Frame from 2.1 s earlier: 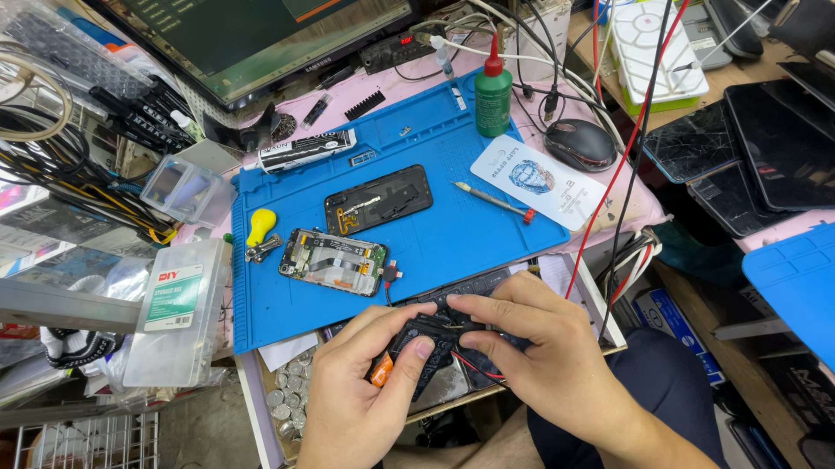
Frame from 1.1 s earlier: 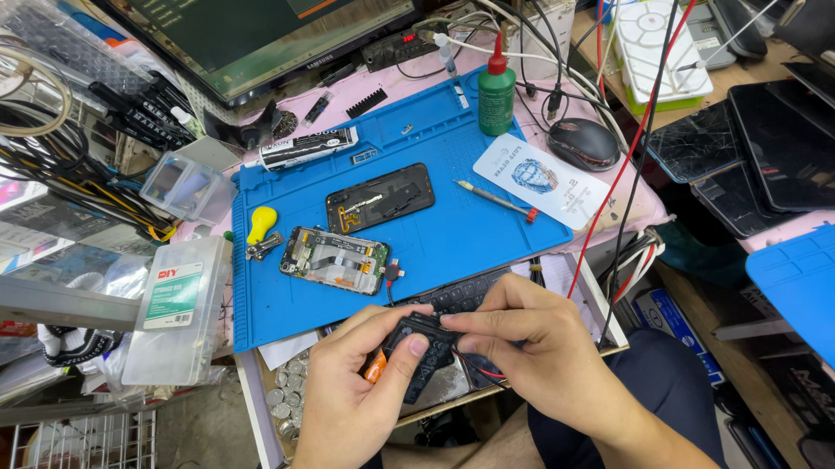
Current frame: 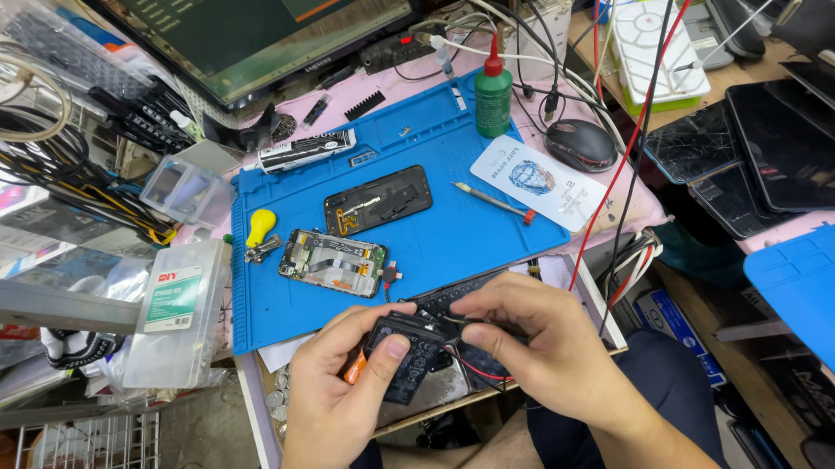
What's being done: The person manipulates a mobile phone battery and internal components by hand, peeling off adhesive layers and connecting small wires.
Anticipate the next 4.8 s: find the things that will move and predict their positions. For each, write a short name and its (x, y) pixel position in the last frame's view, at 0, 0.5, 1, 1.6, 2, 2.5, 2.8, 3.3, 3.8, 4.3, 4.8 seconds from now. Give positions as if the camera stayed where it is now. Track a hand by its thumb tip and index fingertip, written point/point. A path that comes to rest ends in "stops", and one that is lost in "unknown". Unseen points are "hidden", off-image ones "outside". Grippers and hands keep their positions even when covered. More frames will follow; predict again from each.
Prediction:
black phone battery with orange pull tab: (399, 360) (403, 364) (405, 365) (406, 363) (407, 363) (406, 362) (409, 362) (428, 377) (407, 360) (411, 362) (414, 364)
left hand: (406, 339)/(411, 311) (402, 345)/(409, 315) (404, 341)/(411, 321) (409, 340)/(414, 323) (411, 334)/(416, 318) (407, 331)/(414, 317) (413, 331)/(416, 316) (435, 347)/(435, 329) (410, 330)/(413, 313) (414, 337)/(414, 314) (418, 344)/(418, 322)
right hand: (470, 334)/(458, 311) (466, 348)/(443, 320) (461, 337)/(438, 312) (461, 337)/(440, 315) (466, 338)/(451, 312) (466, 335)/(454, 320) (466, 334)/(454, 317) (479, 327)/(449, 302) (472, 347)/(443, 316) (464, 333)/(457, 287) (483, 339)/(440, 310)

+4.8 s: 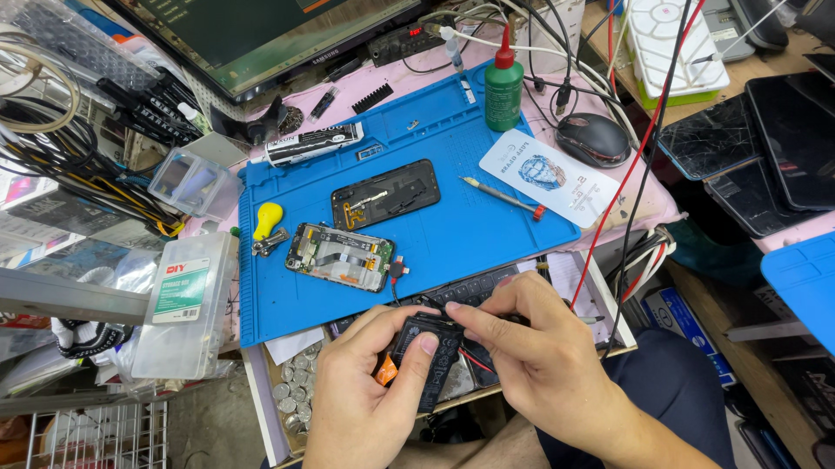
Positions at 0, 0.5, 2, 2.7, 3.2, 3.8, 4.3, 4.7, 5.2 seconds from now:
black phone battery with orange pull tab: (425, 361) (417, 357) (408, 362) (410, 354) (416, 346) stops
left hand: (429, 340)/(429, 318) (419, 335)/(419, 317) (411, 337)/(411, 322) (408, 325)/(406, 312) (411, 310)/(409, 316) (409, 308)/(412, 315) (414, 311)/(413, 311) stops
right hand: (494, 337)/(453, 308) (472, 330)/(448, 309) (501, 339)/(444, 316) (470, 327)/(448, 300) (467, 328)/(452, 300) (460, 330)/(444, 301) (471, 334)/(455, 303) (468, 335)/(451, 302) (464, 329)/(442, 307)

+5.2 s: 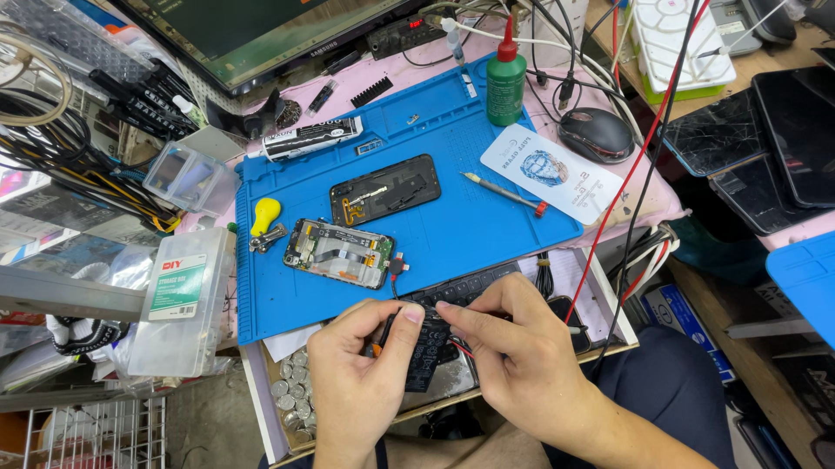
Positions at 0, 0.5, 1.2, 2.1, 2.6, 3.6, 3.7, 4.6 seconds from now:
black phone battery with orange pull tab: (420, 348) (421, 353) (420, 361) (417, 370) (406, 364) (422, 356) (424, 357) (442, 343)
left hand: (415, 310)/(417, 309) (410, 308)/(418, 312) (410, 322)/(428, 314) (417, 334)/(418, 334) (396, 328)/(404, 325) (425, 340)/(423, 317) (425, 341)/(423, 318) (452, 344)/(442, 314)
right hand: (465, 329)/(443, 307) (484, 333)/(432, 310) (474, 333)/(453, 298) (464, 350)/(449, 333) (465, 352)/(434, 301) (466, 326)/(455, 313) (464, 328)/(454, 315) (461, 335)/(471, 327)

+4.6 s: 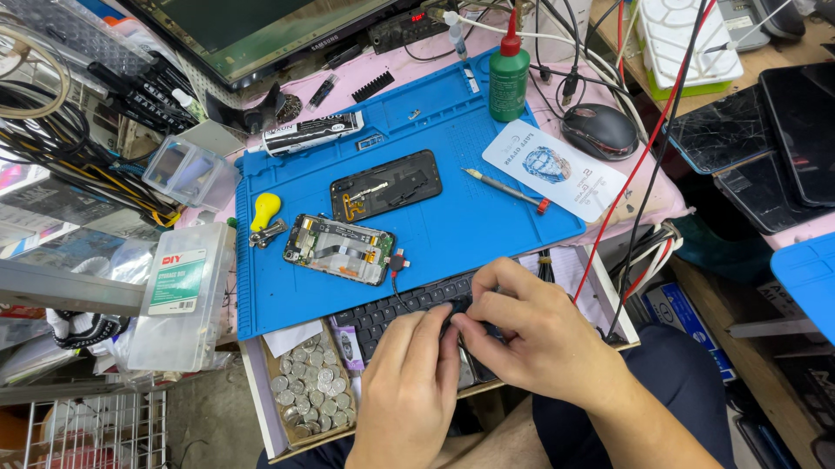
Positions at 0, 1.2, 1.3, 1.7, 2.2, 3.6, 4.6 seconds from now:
black phone battery with orange pull tab: (444, 336) (437, 351) (438, 351) (445, 345) (453, 336) (421, 351) (448, 333)
left hand: (454, 336)/(444, 307) (439, 329)/(432, 297) (442, 332)/(432, 298) (449, 352)/(443, 296) (456, 339)/(442, 292) (424, 332)/(403, 305) (449, 327)/(435, 304)
right hand: (463, 328)/(473, 320) (465, 315)/(477, 297) (463, 315)/(473, 298) (461, 320)/(473, 294) (463, 317)/(491, 289) (460, 315)/(472, 290) (458, 310)/(486, 288)

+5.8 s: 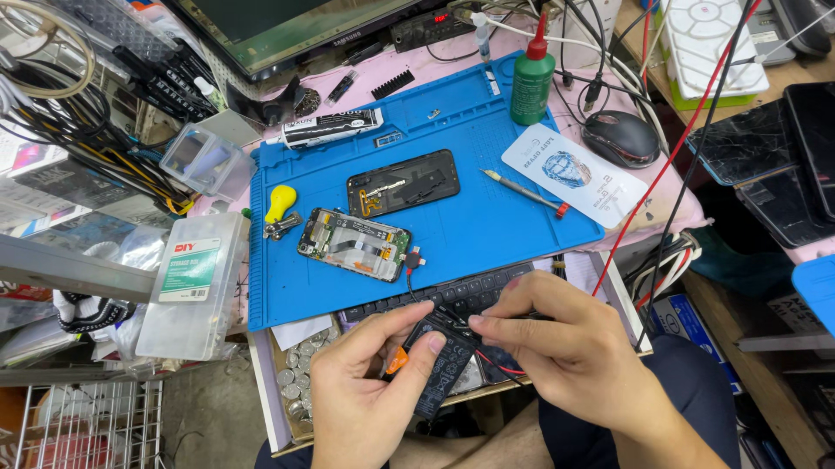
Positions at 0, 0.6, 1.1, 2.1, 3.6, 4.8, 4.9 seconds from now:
right hand: (499, 337)/(478, 322) (497, 338)/(468, 305) (482, 341)/(439, 318) (492, 309)/(473, 273) (473, 299)/(473, 307) (494, 287)/(494, 296) (497, 292)/(498, 298)

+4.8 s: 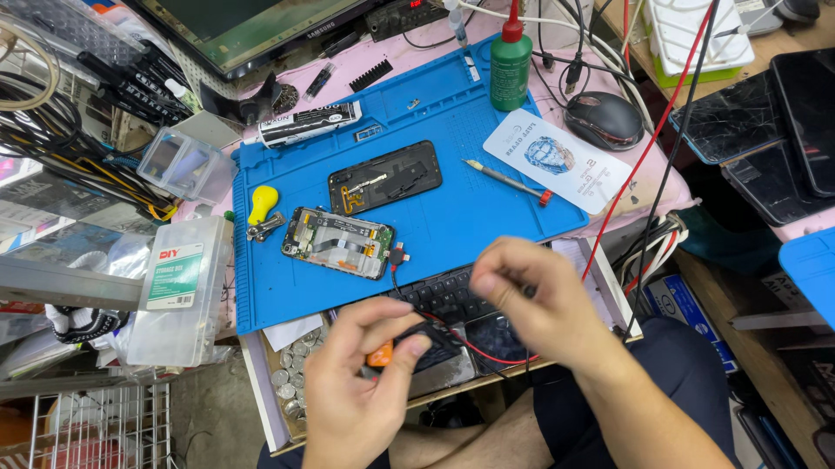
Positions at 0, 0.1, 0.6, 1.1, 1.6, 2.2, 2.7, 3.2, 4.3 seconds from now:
black phone battery with orange pull tab: (424, 349) (423, 352) (425, 348) (422, 353) (426, 348) (416, 357) (408, 365) (402, 359) (437, 301)
small black adhesive strip: hidden hidden (451, 310) (451, 325) (450, 322) (492, 280) (482, 232) (461, 233) (461, 233)
left hand: (419, 337)/(401, 302) (423, 341)/(396, 301) (427, 335)/(400, 292) (427, 348)/(429, 312) (431, 339)/(434, 324) (405, 344)/(407, 329) (406, 345)/(396, 316) (394, 340)/(383, 310) (420, 288)/(419, 285)
right hand: (478, 280)/(478, 289) (480, 285)/(482, 291) (451, 329)/(460, 324) (467, 338)/(461, 332) (457, 334)/(457, 332) (500, 272)/(495, 270) (483, 234)/(489, 220) (491, 238)/(480, 222) (461, 293)/(472, 279)

